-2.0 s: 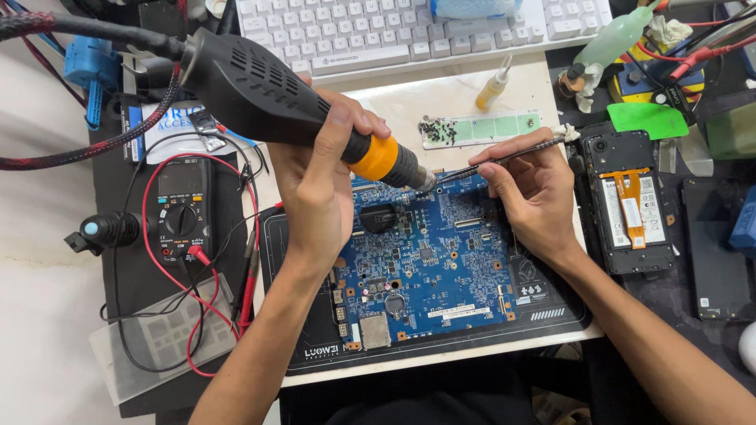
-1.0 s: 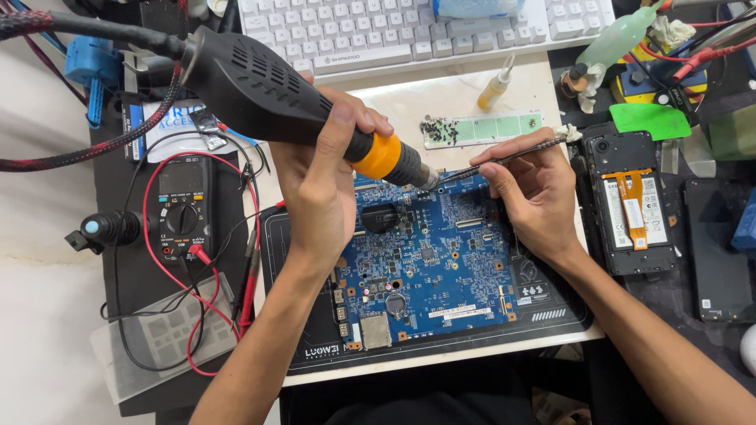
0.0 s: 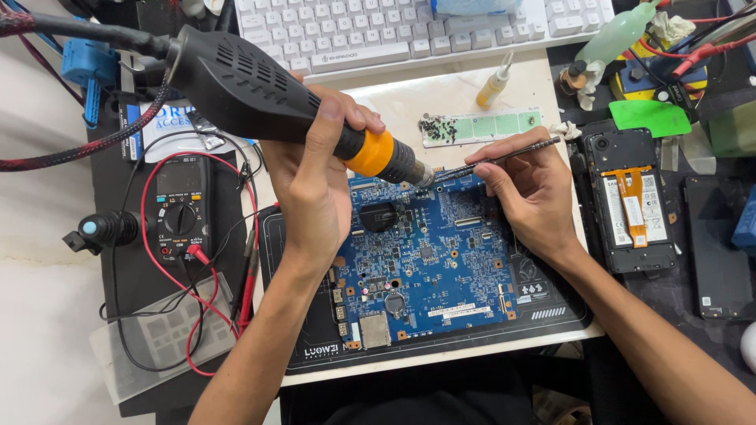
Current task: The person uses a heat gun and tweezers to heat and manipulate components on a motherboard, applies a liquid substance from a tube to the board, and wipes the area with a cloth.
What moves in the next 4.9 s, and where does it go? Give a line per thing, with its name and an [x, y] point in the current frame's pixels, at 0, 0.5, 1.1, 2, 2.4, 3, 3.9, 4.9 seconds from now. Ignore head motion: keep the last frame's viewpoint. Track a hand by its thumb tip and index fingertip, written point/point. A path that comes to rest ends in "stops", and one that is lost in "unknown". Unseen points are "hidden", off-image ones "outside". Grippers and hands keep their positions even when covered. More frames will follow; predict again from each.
left hand: [330, 111]/[315, 83] [331, 111]/[320, 88] [330, 112]/[321, 91] [326, 113]/[306, 77] [327, 113]/[307, 80] [325, 112]/[305, 79] stops

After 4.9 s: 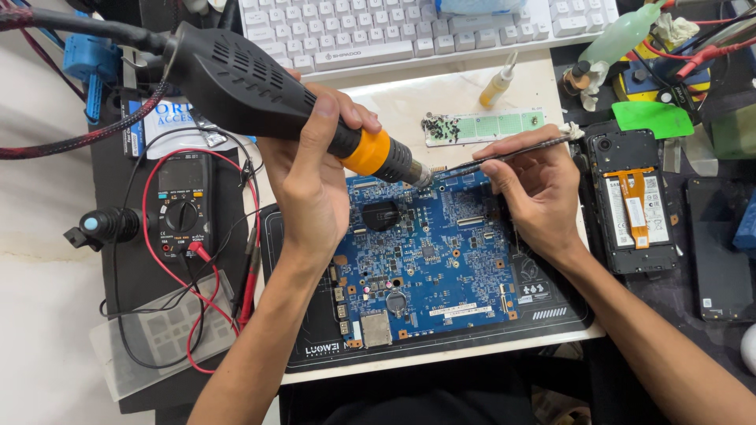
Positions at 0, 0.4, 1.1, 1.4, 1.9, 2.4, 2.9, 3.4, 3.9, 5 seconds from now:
black and orange heat gun: [278, 102] [128, 115] outside outside outside outside stops
metal tweezers: [501, 157] [523, 150] [536, 156] [545, 144] [542, 181] [543, 166] [535, 175] [531, 182] stops
crumpled white wiping cloth: [594, 81] [594, 81] [594, 81] [594, 81] [594, 81] [594, 81] [594, 81] [595, 91] [524, 133] [503, 150]
left hand: [323, 109]/[303, 76] [223, 91]/[200, 62] outside outside outside [245, 86]/[206, 47] [367, 150]/[379, 134] [378, 179]/[393, 157] [391, 190]/[400, 170] [382, 188]/[391, 172]
right hand: [488, 166]/[502, 150] [510, 153]/[529, 142] [542, 162]/[550, 157] [542, 152]/[561, 132] [539, 180]/[536, 138] [539, 193]/[554, 154] [542, 182]/[545, 163] [607, 127]/[596, 102] [580, 142]/[584, 112] [543, 168]/[507, 145]

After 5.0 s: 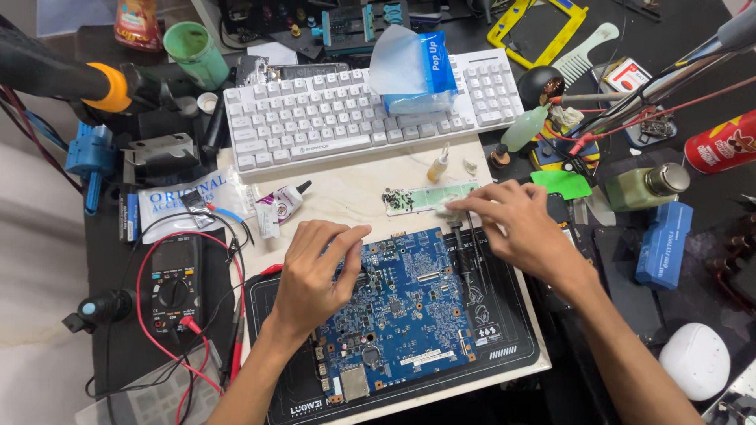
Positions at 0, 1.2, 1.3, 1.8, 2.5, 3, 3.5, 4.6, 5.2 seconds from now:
crumpled white wiping cloth: [451, 209] [718, 162] [721, 162] [724, 173] [753, 185] outside outside [707, 172] [719, 167]
green dispenser bottle with metal flip lid: [644, 188] [644, 188] [644, 188] [644, 188] [673, 184] [670, 196] [659, 190] [655, 181] [656, 182]
left hand: [357, 244]/[364, 230] [358, 243]/[367, 228] [358, 244]/[368, 228] [370, 237]/[383, 224] [693, 218]/[703, 152] [690, 180]/[691, 173] [698, 158]/[721, 134] [648, 204]/[649, 166] [631, 228]/[650, 154]
right hand: [483, 222]/[453, 205] [705, 161]/[718, 146] [709, 166]/[725, 153] [724, 162]/[714, 154] [690, 172]/[728, 185] outside [752, 191]/outside [722, 186]/[710, 163] [726, 169]/[717, 147]

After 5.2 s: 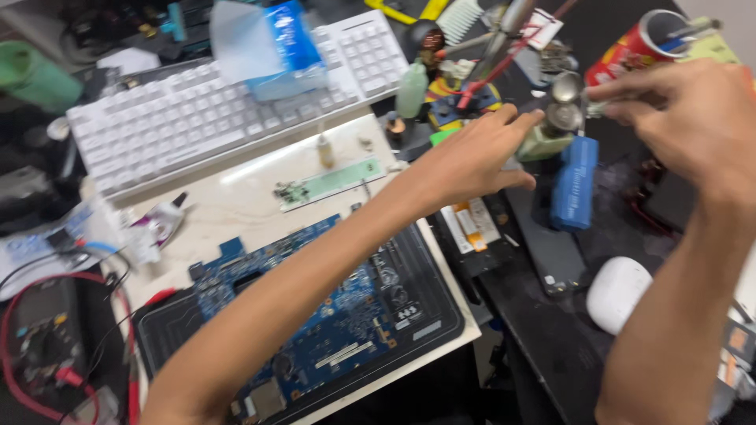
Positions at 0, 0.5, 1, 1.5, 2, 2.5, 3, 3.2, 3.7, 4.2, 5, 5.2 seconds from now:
crumpled white wiping cloth: [598, 109] [297, 221] [278, 245] [274, 245] [276, 245] [275, 235] [276, 252] [273, 254] [272, 250] [277, 249] [285, 231] [270, 236]
green dispenser bottle with metal flip lid: [548, 135] [512, 147] stops
left hand: [531, 186]/[535, 107] [170, 215]/[170, 199] [165, 247]/[157, 228] [162, 247]/[158, 228] [165, 250]/[161, 233] [164, 251]/[164, 236] [166, 249]/[166, 234] [168, 251]/[168, 236] [172, 252]/[173, 238] [175, 253]/[175, 238] [183, 255]/[179, 239] [183, 255]/[179, 240]
right hand: [608, 110]/[595, 88] [321, 230]/[299, 215] [324, 264]/[280, 240] [322, 262]/[277, 237] [321, 263]/[280, 238] [302, 251]/[275, 225] [316, 279]/[277, 248] [312, 279]/[273, 248] [312, 269]/[274, 240] [318, 269]/[276, 242] [323, 252]/[288, 229] [307, 259]/[271, 233]

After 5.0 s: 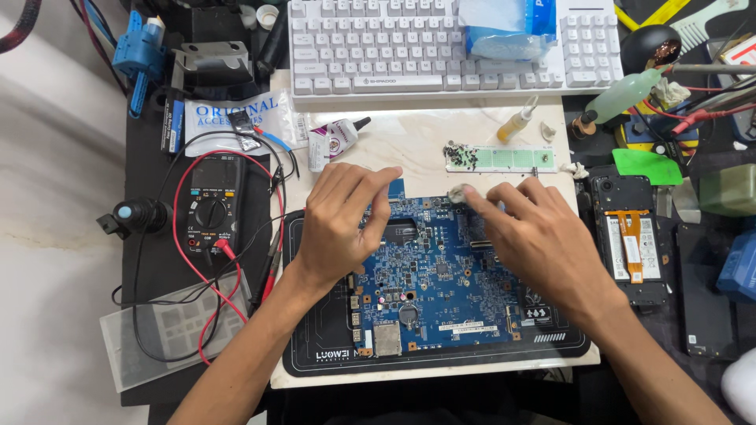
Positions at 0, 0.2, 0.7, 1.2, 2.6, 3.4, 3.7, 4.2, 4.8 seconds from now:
crumpled white wiping cloth: [459, 194] [443, 193] [449, 198] [428, 212] [435, 216] [473, 243] [475, 234] [467, 223] [447, 204]
right hand: [490, 227]/[466, 193] [469, 229]/[449, 191] [468, 230]/[454, 197] [456, 251]/[429, 211] [458, 247]/[434, 213] [490, 242]/[481, 239] [489, 231]/[481, 224] [475, 232]/[472, 218] [459, 217]/[449, 199]

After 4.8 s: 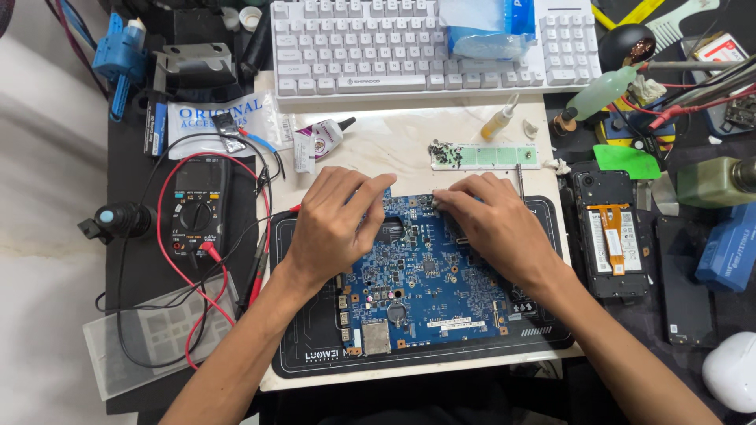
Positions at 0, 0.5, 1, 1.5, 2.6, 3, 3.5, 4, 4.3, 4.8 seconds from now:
crumpled white wiping cloth: [438, 201] [437, 205] [420, 208] [402, 212] [431, 190] [422, 209] [417, 211] [439, 193] [438, 197] [431, 201]
right hand: [450, 213]/[440, 196] [438, 222]/[440, 209] [424, 225]/[423, 218] [410, 228]/[409, 219] [441, 199]/[441, 193] [435, 222]/[428, 216] [435, 223]/[425, 216] [448, 200]/[448, 196] [448, 206]/[449, 200] [441, 210]/[441, 207]

